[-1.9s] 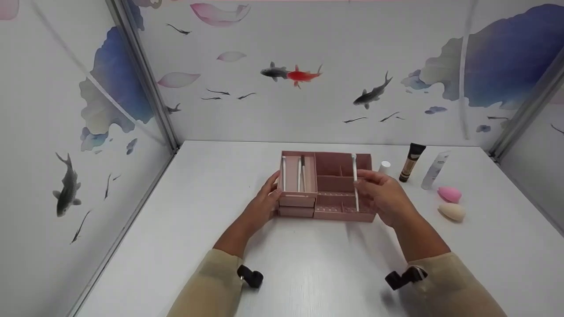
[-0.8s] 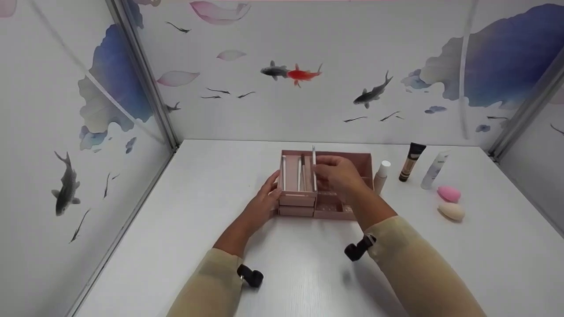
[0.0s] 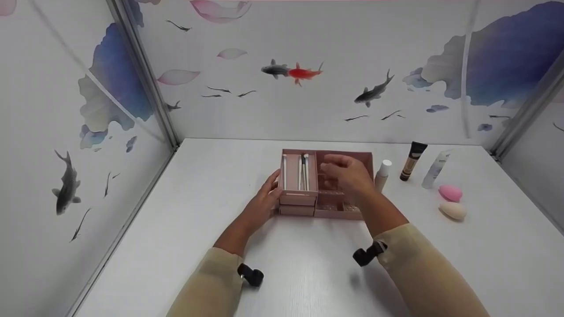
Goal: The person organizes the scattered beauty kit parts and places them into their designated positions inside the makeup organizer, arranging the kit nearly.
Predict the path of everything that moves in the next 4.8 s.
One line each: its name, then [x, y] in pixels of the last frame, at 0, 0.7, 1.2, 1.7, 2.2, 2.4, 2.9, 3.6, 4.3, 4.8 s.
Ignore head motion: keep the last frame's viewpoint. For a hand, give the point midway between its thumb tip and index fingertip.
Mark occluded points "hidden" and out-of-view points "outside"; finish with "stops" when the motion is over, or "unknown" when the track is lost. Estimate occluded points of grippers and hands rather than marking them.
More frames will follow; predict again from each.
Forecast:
beige makeup sponge: [452, 210] [452, 210] [452, 210] [452, 210] [452, 210] [452, 210] [452, 210] [449, 208] [410, 196] [366, 191]
right hand: [328, 162] [365, 173] [392, 179] [419, 185] [441, 186] [453, 189] [465, 196] [457, 202] [411, 190] [369, 186]

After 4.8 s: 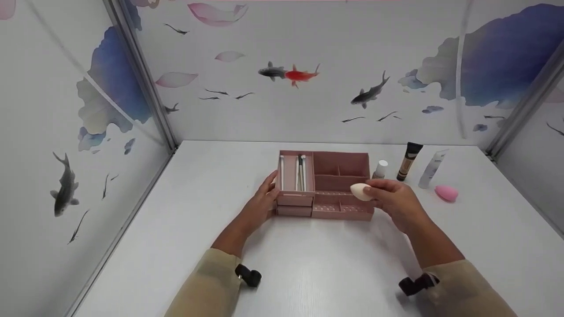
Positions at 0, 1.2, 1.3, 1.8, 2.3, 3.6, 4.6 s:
beige makeup sponge: [362, 191] [331, 199] [331, 199] [331, 205] stops
right hand: [366, 186] [335, 196] [335, 196] [337, 195] [343, 190] [422, 177] [456, 185]

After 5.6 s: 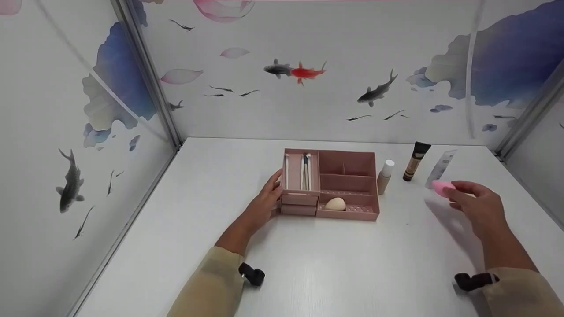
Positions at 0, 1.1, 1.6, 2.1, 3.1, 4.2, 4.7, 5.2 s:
pink makeup sponge: [443, 188] [377, 189] [368, 193] [365, 206] stops
right hand: [449, 186] [383, 187] [373, 190] [375, 192] [409, 174] [459, 143] [452, 149] [451, 155]

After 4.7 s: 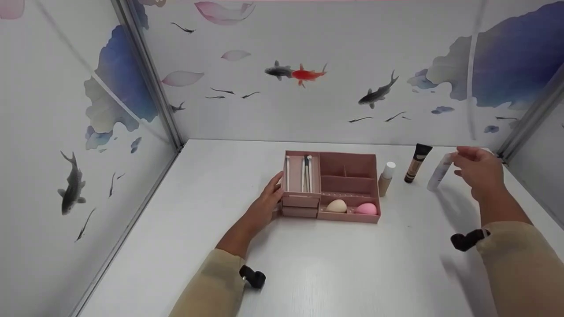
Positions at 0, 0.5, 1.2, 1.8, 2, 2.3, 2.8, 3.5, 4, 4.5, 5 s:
white cosmetic tube: [441, 172] [440, 174] [420, 166] [382, 164] [368, 160] [347, 152] [332, 160] [327, 164] stops
right hand: [453, 151] [453, 157] [431, 146] [393, 141] [379, 138] [359, 133] [339, 148] [333, 155] [345, 154] [372, 157] [392, 161]

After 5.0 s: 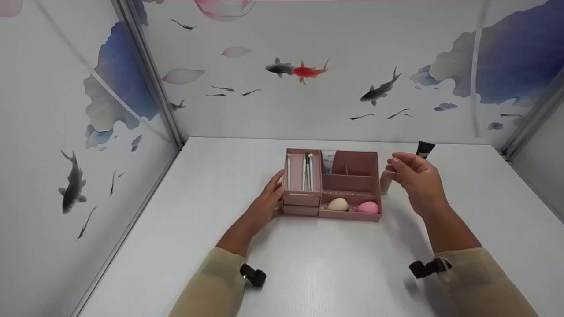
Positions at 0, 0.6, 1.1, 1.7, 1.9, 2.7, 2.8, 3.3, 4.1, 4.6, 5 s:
black and tan foundation tube: [424, 151] [424, 151] [424, 151] [418, 161] [417, 162] [415, 168] [414, 169] [405, 167] [363, 153] [344, 156] [342, 162]
right hand: [393, 159] [419, 154] [433, 149] [428, 147] [423, 150] [424, 152] [423, 152] [416, 150] [373, 138] [351, 145] [347, 156]

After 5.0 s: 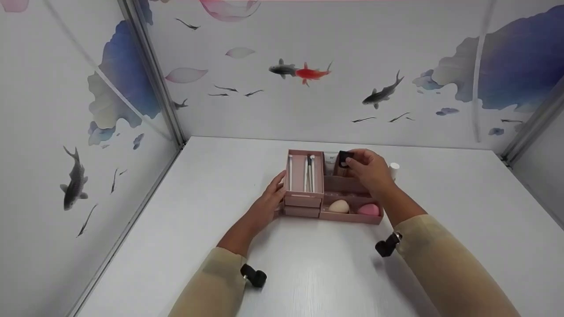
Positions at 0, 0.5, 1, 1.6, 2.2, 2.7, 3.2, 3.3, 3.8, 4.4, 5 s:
small beige bottle with white cap: [393, 170] [393, 170] [393, 170] [393, 170] [393, 170] [390, 179] [390, 179] [391, 178] [397, 171] [387, 163] [370, 157]
right hand: [349, 158] [360, 155] [381, 157] [401, 161] [398, 169] [392, 173] [390, 175] [391, 175] [399, 164] [388, 155] [373, 147]

